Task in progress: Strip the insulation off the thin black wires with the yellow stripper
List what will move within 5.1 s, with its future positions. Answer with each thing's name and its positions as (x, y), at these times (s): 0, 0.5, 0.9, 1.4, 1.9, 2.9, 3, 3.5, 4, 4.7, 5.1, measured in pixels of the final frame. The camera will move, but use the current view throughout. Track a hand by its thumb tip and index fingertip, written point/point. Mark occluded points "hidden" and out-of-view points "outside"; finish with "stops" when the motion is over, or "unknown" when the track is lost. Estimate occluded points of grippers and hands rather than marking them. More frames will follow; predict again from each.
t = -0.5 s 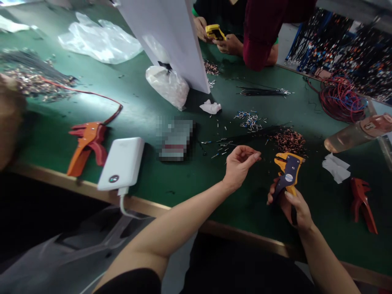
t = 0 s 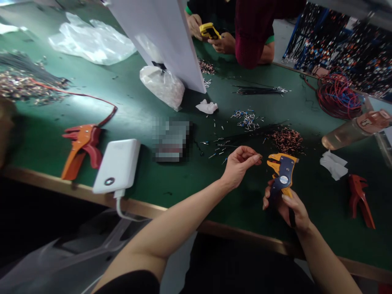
yellow and navy wire stripper: (284, 180) (284, 182) (286, 181) (294, 174) (291, 179) (282, 179) (283, 179) (285, 182) (300, 178) (287, 176) (283, 173)
thin black wire: (241, 148) (241, 148) (242, 149) (237, 145) (240, 147) (246, 157) (247, 157) stops
left hand: (261, 157)/(253, 155) (261, 157)/(254, 155) (262, 158)/(254, 156) (257, 152)/(248, 150) (261, 157)/(253, 154) (268, 170)/(265, 169) (268, 171)/(266, 170) (270, 175)/(269, 174) (268, 172)/(265, 170) stops
right hand: (283, 196)/(270, 185) (280, 197)/(270, 189) (279, 195)/(273, 191) (289, 185)/(281, 177) (280, 190)/(278, 180) (273, 193)/(269, 185) (273, 192)/(269, 186) (275, 191)/(272, 190) (288, 186)/(285, 181) (279, 187)/(274, 177) (278, 183)/(271, 178)

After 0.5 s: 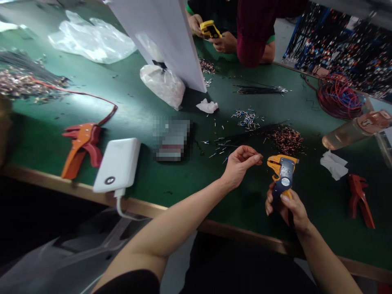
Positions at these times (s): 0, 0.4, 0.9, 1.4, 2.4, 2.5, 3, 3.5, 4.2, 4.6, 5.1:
yellow and navy wire stripper: (285, 182) (286, 180) (294, 174) (291, 178) (282, 179) (283, 179) (286, 181) (300, 178) (288, 176) (284, 173) (293, 171)
thin black wire: (241, 148) (242, 148) (238, 145) (241, 147) (246, 157) (248, 157) (250, 160) (249, 158) (249, 158) (249, 158) (252, 162)
left hand: (262, 157)/(254, 155) (263, 157)/(254, 155) (257, 152)/(248, 150) (262, 156)/(253, 154) (268, 169)/(265, 168) (269, 171)/(266, 169) (270, 175)/(269, 174) (268, 171)/(265, 170) (269, 172)/(267, 172) (268, 171)/(267, 170) (272, 171)/(268, 172)
right hand: (281, 196)/(271, 189) (280, 194)/(273, 191) (289, 185)/(281, 177) (281, 190)/(278, 180) (273, 192)/(269, 185) (273, 192)/(269, 185) (275, 190)/(273, 189) (288, 186)/(285, 181) (279, 186)/(274, 177) (278, 183)/(272, 178) (287, 180)/(280, 175)

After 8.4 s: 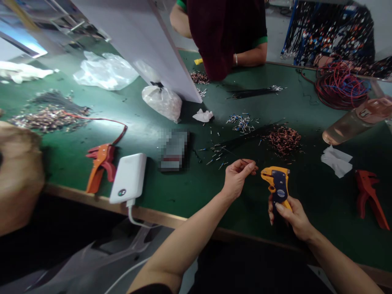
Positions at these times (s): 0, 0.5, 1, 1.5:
yellow and navy wire stripper: (280, 192) (291, 184) (290, 182) (261, 199)
thin black wire: (239, 160) (231, 156) (229, 155) (237, 161)
left hand: (257, 163)/(254, 165) (248, 157)/(245, 159) (244, 155)/(241, 156) (253, 164)/(252, 163)
right hand: (275, 204)/(270, 202) (285, 199)/(278, 190) (280, 198)/(279, 185) (268, 201)/(266, 186)

